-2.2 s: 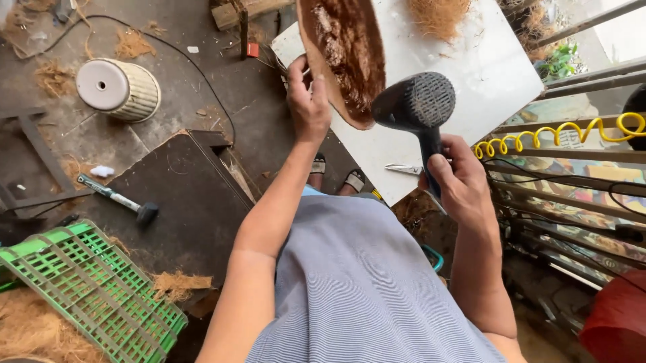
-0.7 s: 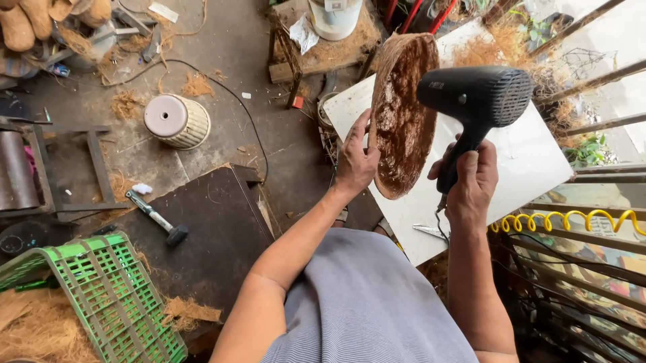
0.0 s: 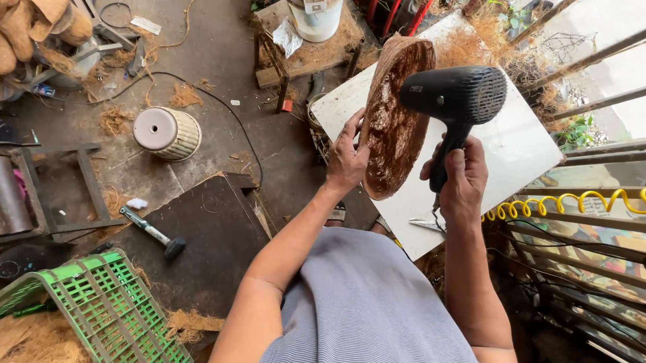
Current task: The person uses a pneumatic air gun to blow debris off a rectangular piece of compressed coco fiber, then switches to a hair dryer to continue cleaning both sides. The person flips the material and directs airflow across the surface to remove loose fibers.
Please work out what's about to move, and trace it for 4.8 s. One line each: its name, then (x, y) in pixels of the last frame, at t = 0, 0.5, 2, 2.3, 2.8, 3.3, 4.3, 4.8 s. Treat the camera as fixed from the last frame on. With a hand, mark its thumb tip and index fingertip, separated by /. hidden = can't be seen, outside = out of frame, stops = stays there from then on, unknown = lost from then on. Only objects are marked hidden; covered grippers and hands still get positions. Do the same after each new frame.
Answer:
black hair dryer: (455, 101) (477, 95) (413, 151) (406, 163) (446, 151) (439, 151) (427, 150) (419, 151)
left hand: (360, 147)/(362, 108) (361, 148)/(366, 111) (354, 138)/(356, 112) (354, 135)/(355, 114) (353, 134)/(353, 114) (352, 134)/(352, 114) (349, 135)/(350, 118) (355, 141)/(351, 116)
right hand: (457, 149)/(446, 137) (474, 146)/(460, 132) (433, 188)/(422, 180) (432, 199)/(421, 190) (460, 194)/(451, 176) (456, 194)/(446, 175) (445, 192)/(435, 174) (435, 195)/(430, 174)

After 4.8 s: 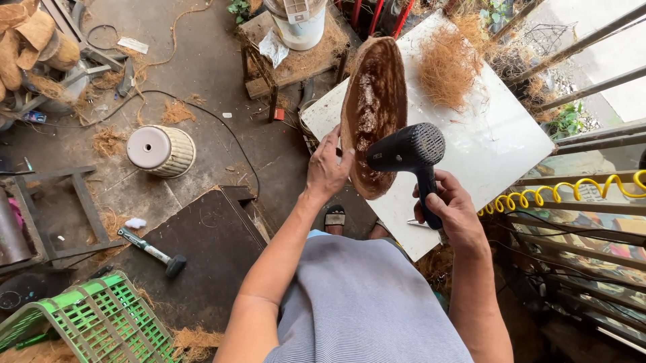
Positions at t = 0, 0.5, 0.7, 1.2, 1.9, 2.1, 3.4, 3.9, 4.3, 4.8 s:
brown coco fiber pouch: (374, 117) (379, 115) (376, 116) (403, 111) (398, 108) (393, 104) (400, 122) (403, 135) (398, 130) (387, 130)
black hair dryer: (410, 152) (430, 146) (437, 151) (435, 161) (424, 158) (416, 159) (478, 92) (493, 92) (461, 122) (430, 144)
left hand: (346, 147)/(340, 122) (353, 146)/(350, 114) (352, 146)/(345, 116) (361, 140)/(361, 97) (356, 136)/(361, 93) (353, 135)/(357, 93) (355, 144)/(366, 101) (354, 148)/(369, 108) (354, 141)/(373, 101) (344, 140)/(361, 101)
right hand: (429, 196)/(422, 175) (433, 199)/(433, 178) (437, 200)/(436, 179) (434, 206)/(432, 195) (430, 205)/(427, 184) (428, 206)/(424, 186) (459, 146)/(464, 129) (473, 147)/(480, 132) (460, 169)/(466, 156) (441, 190)/(441, 173)

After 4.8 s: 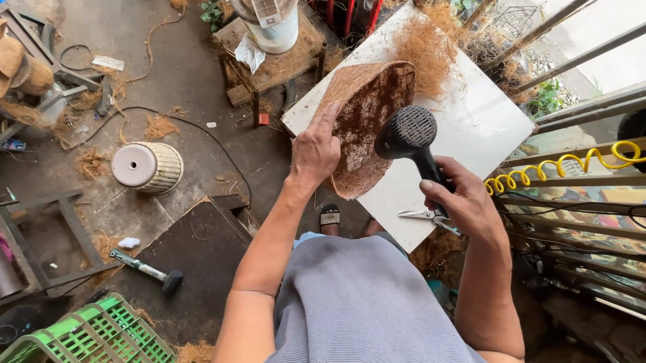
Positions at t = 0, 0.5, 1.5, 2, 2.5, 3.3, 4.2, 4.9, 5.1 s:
brown coco fiber pouch: (365, 126) (365, 124) (367, 124) (370, 134) (377, 146) (375, 145) (380, 147) (387, 151) (388, 150)
black hair dryer: (408, 137) (390, 157) (399, 157) (441, 121) (468, 104) (426, 120) (418, 133) (421, 136) (424, 138)
left hand: (323, 140)/(336, 100) (322, 140)/(334, 100) (325, 142)/(336, 101) (327, 145)/(341, 110) (335, 151)/(350, 118) (338, 151)/(355, 117) (339, 149)/(357, 117) (344, 152)/(363, 121) (345, 150)/(364, 119)
right hand: (422, 181)/(422, 164) (411, 199)/(406, 180) (421, 201)/(413, 182) (442, 172)/(441, 158) (461, 155)/(462, 142) (429, 168)/(429, 154) (426, 180)/(424, 162) (429, 183)/(427, 166) (430, 183)/(430, 167)

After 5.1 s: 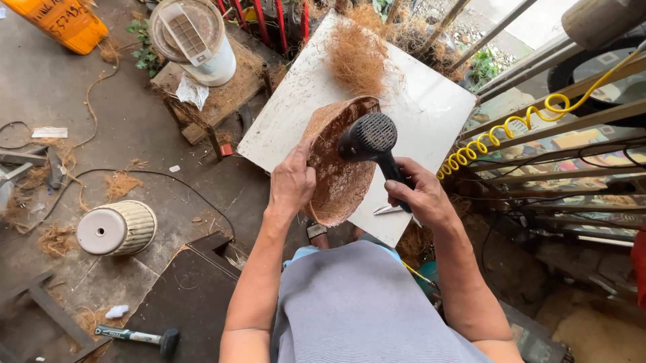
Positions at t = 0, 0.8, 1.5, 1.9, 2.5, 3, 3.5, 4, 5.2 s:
brown coco fiber pouch: (341, 159) (348, 158) (337, 157) (332, 158) (317, 158) (306, 154) (290, 155) (307, 154) (329, 153)
black hair dryer: (369, 141) (429, 108) (357, 175) (359, 181) (351, 184) (358, 170) (401, 147) (402, 140) (456, 128)
left hand: (300, 170)/(311, 136) (305, 173)/(314, 139) (302, 170)/(302, 141) (299, 165)/(291, 144) (286, 163)/(276, 142) (287, 151)/(279, 132) (291, 142)/(280, 116) (272, 166)/(271, 156) (295, 185)/(295, 173)
right hand: (386, 183)/(383, 167) (428, 154)/(428, 144) (392, 212)/(380, 198) (395, 217)/(382, 203) (387, 223)/(375, 207) (385, 212)/(375, 194) (411, 187)/(405, 177) (415, 183)/(406, 170) (459, 160)/(458, 156)

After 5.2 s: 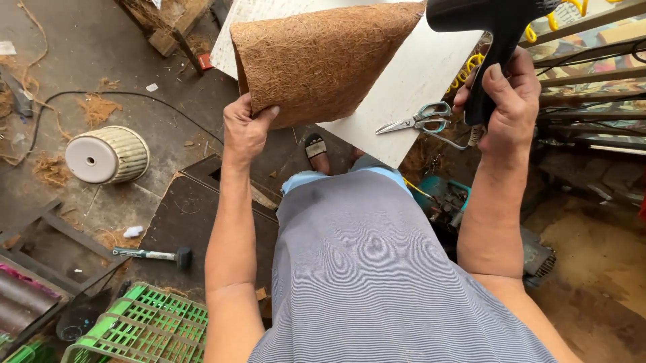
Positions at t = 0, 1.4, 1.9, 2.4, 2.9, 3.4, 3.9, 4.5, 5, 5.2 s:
brown coco fiber pouch: (318, 61) (296, 82) (295, 79) (291, 77) (288, 56) (286, 47) (292, 44) (295, 70) (296, 77) (298, 79)
black hair dryer: (493, 14) (425, 49) (416, 50) (373, 104) (373, 97) (369, 83) (351, 84) (379, 88) (361, 102) (358, 111)
left hand: (279, 106)/(278, 90) (259, 110)/(265, 105) (295, 127)/(294, 125) (284, 108)/(294, 102) (245, 86)/(266, 62) (250, 82)/(270, 58) (246, 83)/(291, 55) (287, 97)/(300, 90) (290, 113)/(286, 123) (293, 116)/(276, 128)
right hand: (489, 65)/(487, 58) (424, 84)/(423, 84) (414, 81)/(413, 85) (392, 143)/(386, 131) (395, 149)/(383, 130) (389, 142)/(377, 121) (375, 140)/(371, 125) (393, 134)/(388, 120) (378, 140)/(372, 129) (376, 143)/(372, 133)

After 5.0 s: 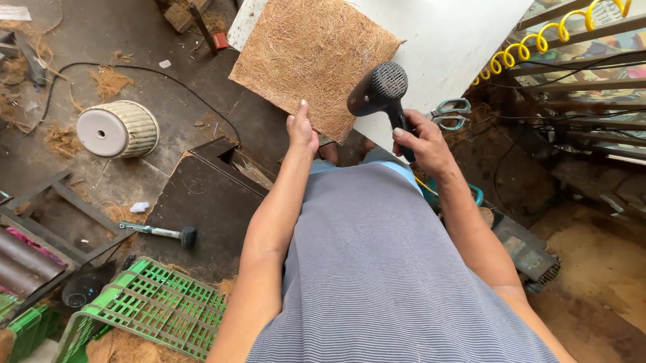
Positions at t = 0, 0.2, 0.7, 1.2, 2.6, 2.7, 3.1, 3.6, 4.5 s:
brown coco fiber pouch: (314, 63) (315, 65) (312, 58) (312, 47) (346, 38) (351, 38) (350, 32) (374, 25) (348, 91)
black hair dryer: (381, 93) (376, 101) (381, 96) (401, 97) (480, 70) (456, 90) (439, 102) (558, 61) (422, 74)
left hand: (305, 100)/(300, 110) (307, 103)/(289, 114) (309, 99)/(305, 106) (292, 81)/(293, 96) (302, 60)/(304, 67) (311, 59)/(311, 67) (318, 57)/(313, 71) (337, 65)/(323, 65) (345, 133)/(341, 136)
right hand: (395, 133)/(390, 122) (393, 137)/(388, 126) (397, 135)/(391, 124) (420, 141)/(412, 127) (466, 128)/(468, 113) (450, 146)/(451, 123) (440, 165)/(442, 138) (530, 140)/(531, 108) (431, 123)/(428, 111)

